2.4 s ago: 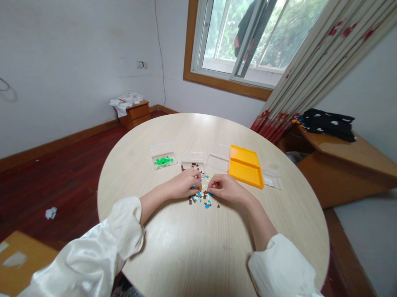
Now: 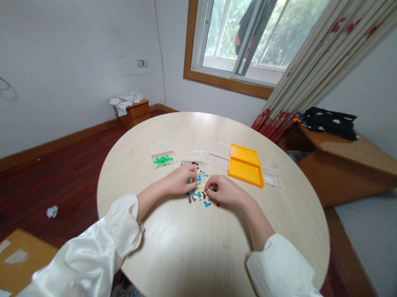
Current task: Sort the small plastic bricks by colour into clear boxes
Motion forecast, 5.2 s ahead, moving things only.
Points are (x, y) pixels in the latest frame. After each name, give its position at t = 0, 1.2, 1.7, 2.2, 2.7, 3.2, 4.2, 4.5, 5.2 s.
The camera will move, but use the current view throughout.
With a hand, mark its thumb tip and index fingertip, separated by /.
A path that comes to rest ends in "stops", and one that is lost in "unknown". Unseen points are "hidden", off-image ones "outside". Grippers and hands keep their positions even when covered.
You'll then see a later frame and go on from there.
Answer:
left hand: (198, 184)/(194, 187) (192, 177)/(193, 178) (187, 166)/(189, 166) (197, 186)/(196, 189) (197, 192)/(197, 196) (195, 194)/(196, 196) (196, 195)/(198, 199) (196, 185)/(197, 188) (189, 170)/(188, 172)
right hand: (211, 193)/(206, 194) (211, 192)/(210, 197) (210, 192)/(209, 196) (207, 173)/(206, 175) (206, 173)/(202, 171) (209, 197)/(202, 195) (207, 191)/(203, 194) (207, 192)/(203, 193) (212, 198)/(207, 199)

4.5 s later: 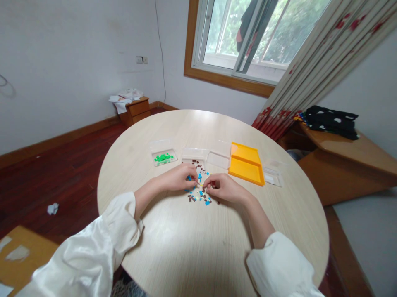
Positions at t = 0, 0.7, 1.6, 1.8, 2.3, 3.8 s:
left hand: (196, 183)/(197, 187) (189, 167)/(189, 170) (191, 166)/(187, 172) (191, 167)/(187, 172) (191, 166)/(187, 172) (188, 199)/(191, 198)
right hand: (208, 190)/(204, 191) (212, 196)/(208, 197) (209, 190)/(203, 192) (209, 190)/(204, 192) (209, 186)/(205, 189) (204, 166)/(202, 166)

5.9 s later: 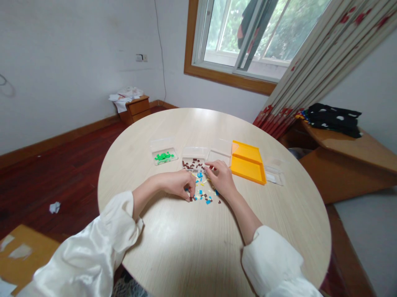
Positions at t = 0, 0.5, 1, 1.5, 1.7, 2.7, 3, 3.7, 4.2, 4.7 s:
left hand: (190, 201)/(192, 201) (192, 192)/(193, 193) (187, 164)/(187, 165) (196, 183)/(196, 184) (197, 194)/(197, 193) (195, 198)/(195, 198) (194, 196)/(194, 200) (187, 165)/(189, 168) (186, 164)/(187, 167) (192, 169)/(192, 173)
right hand: (206, 167)/(204, 165) (206, 188)/(206, 189) (210, 199)/(205, 199) (205, 193)/(205, 194) (205, 181)/(205, 180) (204, 192)/(205, 193) (203, 196)/(202, 198) (206, 201)/(200, 200) (206, 197)/(201, 200) (209, 170)/(206, 170)

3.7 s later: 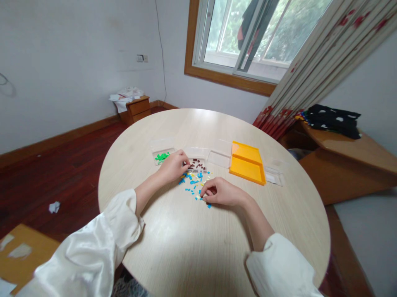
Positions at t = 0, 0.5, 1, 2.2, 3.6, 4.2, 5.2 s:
left hand: (187, 165)/(189, 168) (186, 164)/(187, 167) (192, 169)/(192, 173) (206, 201)/(205, 206) (188, 162)/(189, 165) (192, 166)/(189, 173) (193, 165)/(193, 170)
right hand: (205, 201)/(200, 200) (206, 197)/(201, 199) (209, 170)/(206, 170) (210, 175)/(206, 175) (215, 198)/(216, 202) (205, 166)/(204, 164) (220, 180)/(218, 180)

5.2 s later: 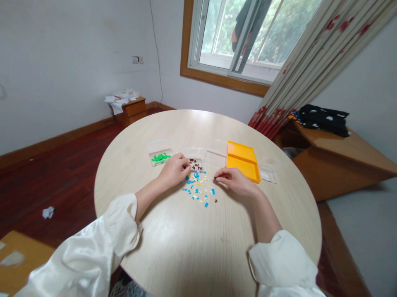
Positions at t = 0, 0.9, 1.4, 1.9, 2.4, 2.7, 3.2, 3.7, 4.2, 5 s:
clear box of brown bricks: (194, 161) (194, 161) (194, 161) (194, 161) (194, 161) (194, 161) (194, 161) (194, 161) (191, 154) (183, 150)
clear box of green bricks: (161, 154) (161, 154) (161, 154) (161, 154) (161, 154) (161, 154) (161, 154) (161, 154) (158, 154) (152, 154)
small brown brick: (216, 200) (216, 200) (217, 202) (216, 199) (202, 176) (201, 176) hidden hidden hidden hidden
left hand: (190, 166)/(190, 170) (185, 167)/(184, 170) (185, 168)/(185, 170) (187, 163)/(183, 169) (204, 176)/(205, 181) (203, 179)/(204, 180) (184, 160)/(187, 159) (189, 169)/(188, 170) (183, 163)/(183, 162) (176, 158)/(177, 159)
right hand: (216, 180)/(214, 180) (214, 189)/(216, 189) (219, 206)/(216, 204) (217, 202)/(216, 202) (204, 179)/(203, 179) (201, 178)/(200, 178) (211, 172)/(210, 172) (216, 181)/(216, 183) (218, 171)/(214, 171) (212, 173)/(210, 165)

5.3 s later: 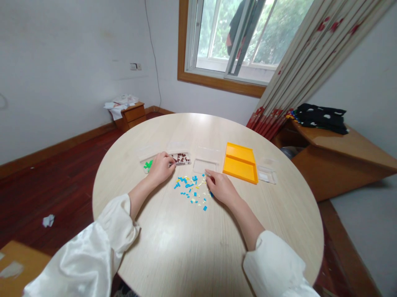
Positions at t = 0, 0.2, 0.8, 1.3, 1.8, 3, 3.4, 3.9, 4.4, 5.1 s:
small blue brick: (212, 195) (212, 195) (212, 195) (212, 195) (212, 194) (220, 163) (214, 166) stops
left hand: (174, 164)/(175, 166) (177, 166)/(177, 167) (176, 170)/(177, 172) (176, 168)/(180, 169) (182, 168)/(183, 171) (184, 172)/(184, 175) (184, 172)/(184, 175) (184, 172)/(185, 175) (184, 175)/(187, 178) (180, 174)/(180, 176)
right hand: (207, 177)/(204, 171) (208, 178)/(205, 171) (211, 177)/(208, 171) (214, 183)/(212, 186) (210, 195)/(217, 197) (220, 163)/(221, 163) (209, 174)/(204, 174) (206, 179)/(201, 177) stops

